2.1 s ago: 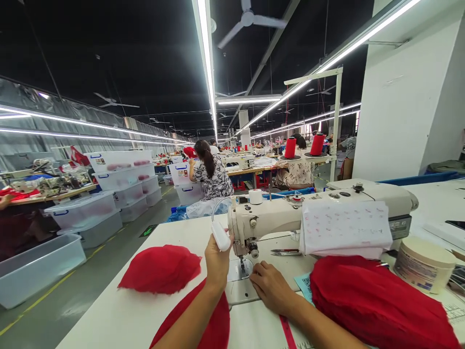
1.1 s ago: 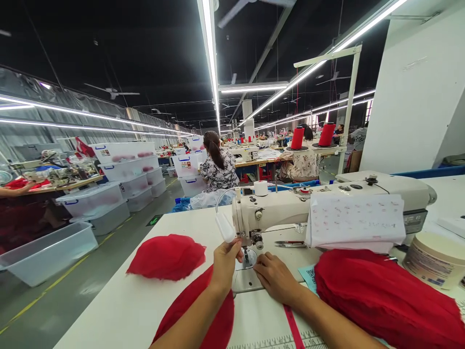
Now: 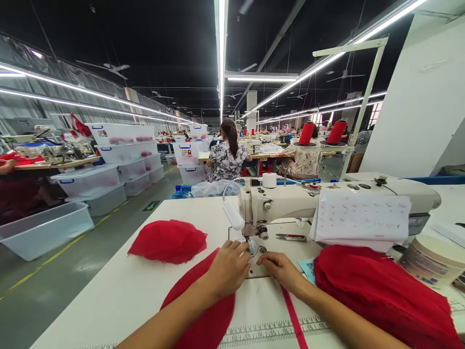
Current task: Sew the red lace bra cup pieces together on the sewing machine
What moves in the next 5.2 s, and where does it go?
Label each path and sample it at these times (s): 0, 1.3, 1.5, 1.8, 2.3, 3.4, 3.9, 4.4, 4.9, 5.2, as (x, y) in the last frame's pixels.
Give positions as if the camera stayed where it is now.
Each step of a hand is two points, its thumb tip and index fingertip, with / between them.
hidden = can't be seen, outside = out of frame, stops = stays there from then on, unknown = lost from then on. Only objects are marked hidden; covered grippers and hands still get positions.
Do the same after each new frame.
thread snips with red handle: (291, 237) (291, 237) (291, 237) (286, 237) (275, 255) (289, 249) stops
left hand: (249, 268)/(250, 270) (251, 288)/(258, 295) (244, 273)/(249, 282) (238, 268)/(242, 278) (242, 268)/(245, 277) (243, 246)/(245, 248) stops
right hand: (260, 266)/(256, 273) (272, 290)/(267, 305) (282, 251)/(277, 254) (286, 238)/(285, 240) (274, 261)/(275, 265) (264, 247)/(255, 246) (257, 245)/(248, 244) (256, 246)/(248, 248) stops

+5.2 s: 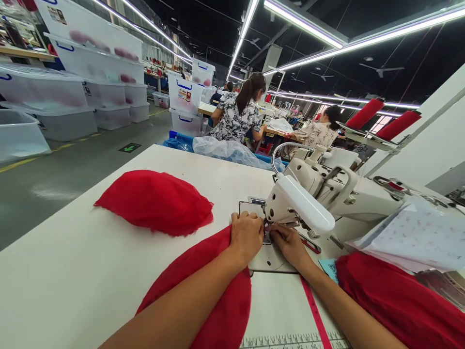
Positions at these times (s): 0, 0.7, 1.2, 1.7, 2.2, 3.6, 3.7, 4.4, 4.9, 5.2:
sheer red fabric cup piece: (202, 294) (202, 294) (202, 294) (202, 294) (202, 294) (202, 294) (202, 294) (193, 315) (186, 301) (196, 306)
left hand: (261, 227)/(262, 233) (261, 227)/(263, 233) (261, 226)/(263, 232) (262, 226)/(263, 232) (259, 228)/(263, 229) (257, 206)/(256, 200) (247, 200)/(248, 190) (227, 258)/(236, 252) (230, 265)/(230, 245) (244, 284)/(243, 249)
right hand: (272, 231)/(265, 233) (272, 230)/(265, 232) (270, 231)/(266, 234) (269, 230)/(267, 234) (273, 236)/(269, 237) (278, 232)/(271, 234) (280, 233)/(272, 236) (281, 252)/(279, 252) (300, 287)/(295, 298) (288, 272)/(285, 279)

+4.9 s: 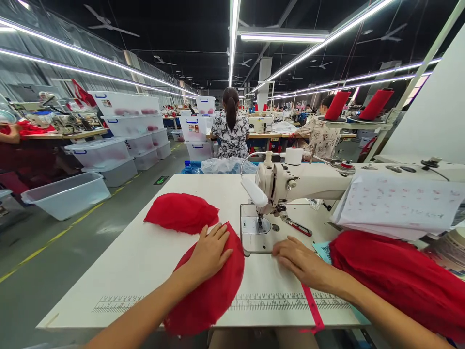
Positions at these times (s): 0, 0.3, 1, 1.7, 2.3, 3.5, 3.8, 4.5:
sheer red fabric cup piece: (207, 277) (214, 280) (231, 264) (231, 251) (227, 243) (230, 237) stops
left hand: (230, 247)/(231, 235) (242, 259)/(242, 237) (259, 254)/(260, 234) (253, 245)/(262, 226) (254, 264)/(264, 245) (260, 246)/(261, 229) (247, 243)/(251, 233) (236, 275)/(248, 252)
right hand: (280, 256)/(279, 265) (272, 248)/(271, 254) (278, 234)/(272, 238) (271, 235)/(265, 239) (268, 235)/(261, 237) (270, 231)/(263, 234) (270, 233)/(264, 234) (271, 245)/(265, 245)

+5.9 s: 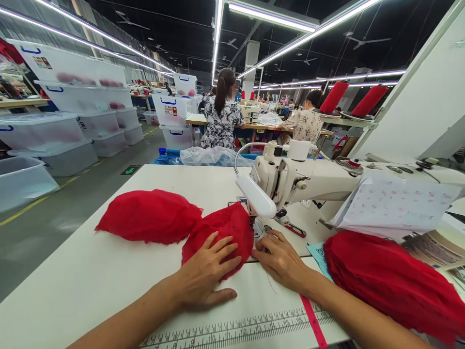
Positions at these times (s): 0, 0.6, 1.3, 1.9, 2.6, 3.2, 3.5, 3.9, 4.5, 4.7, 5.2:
sheer red fabric cup piece: (219, 241) (218, 239) (222, 237) (226, 237) (226, 235) (226, 234) (226, 231) (225, 227) (223, 223) (219, 222) (220, 260)
left hand: (233, 295)/(244, 262) (231, 300)/(248, 262) (266, 270)/(252, 243) (239, 279)/(247, 254) (246, 285)/(254, 265) (250, 281)/(255, 262) (251, 274)/(255, 254) (252, 262)/(253, 241) (257, 261)/(253, 236) (250, 262)/(245, 234) (194, 250)/(195, 256)
right hand: (262, 252)/(252, 255) (259, 255)/(250, 259) (268, 238)/(256, 231) (270, 244)/(262, 249) (266, 254)/(255, 255) (265, 252)/(259, 258) (264, 247)/(258, 250) (262, 241)/(256, 244) (263, 246)/(256, 248) (263, 246)/(256, 248) (264, 245)/(260, 251)

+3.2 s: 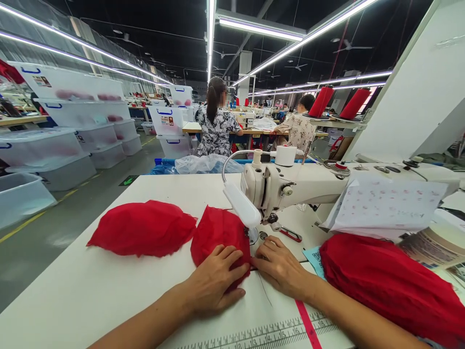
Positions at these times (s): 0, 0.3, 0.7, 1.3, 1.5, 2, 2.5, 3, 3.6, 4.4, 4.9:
sheer red fabric cup piece: (220, 243) (220, 241) (219, 236) (217, 232) (213, 232) (212, 272) (213, 267) (185, 317) (181, 348) outside outside
thread snips with red handle: (288, 234) (288, 234) (288, 234) (288, 234) (288, 234) (288, 234) (288, 234) (280, 231) (269, 278) outside outside
left hand: (244, 293)/(250, 272) (246, 285)/(250, 263) (247, 271)/(248, 249) (252, 270)/(248, 244) (245, 272)/(240, 242) (185, 263)/(186, 269) (191, 260)/(192, 259) (162, 276)/(150, 280) (177, 291)/(177, 270) outside/(162, 291) outside/(160, 285)
right hand: (260, 261)/(254, 267) (258, 255)/(253, 259) (257, 249)/(251, 253) (258, 254)/(252, 257) (258, 254)/(251, 257) (258, 253)/(255, 259) (280, 271)/(273, 272) (287, 238)/(282, 239) (263, 290)/(275, 291) outside outside

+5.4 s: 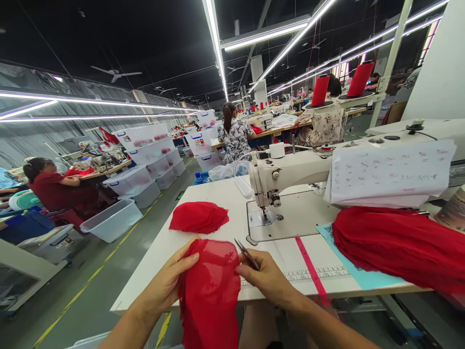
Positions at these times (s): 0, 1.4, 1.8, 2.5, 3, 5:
thread snips with red handle: (248, 256) (260, 271) (255, 270) (268, 258) (255, 273) (256, 251)
left hand: (203, 256)/(208, 238) (205, 256)/(206, 248) (208, 259)/(209, 248) (209, 259)/(210, 247) (212, 257)/(213, 247) (192, 250)/(196, 237)
right hand: (237, 265)/(239, 266) (265, 275)/(261, 263) (261, 271)/(257, 263) (270, 263)/(267, 255) (256, 278)/(249, 283) (243, 258)/(249, 269)

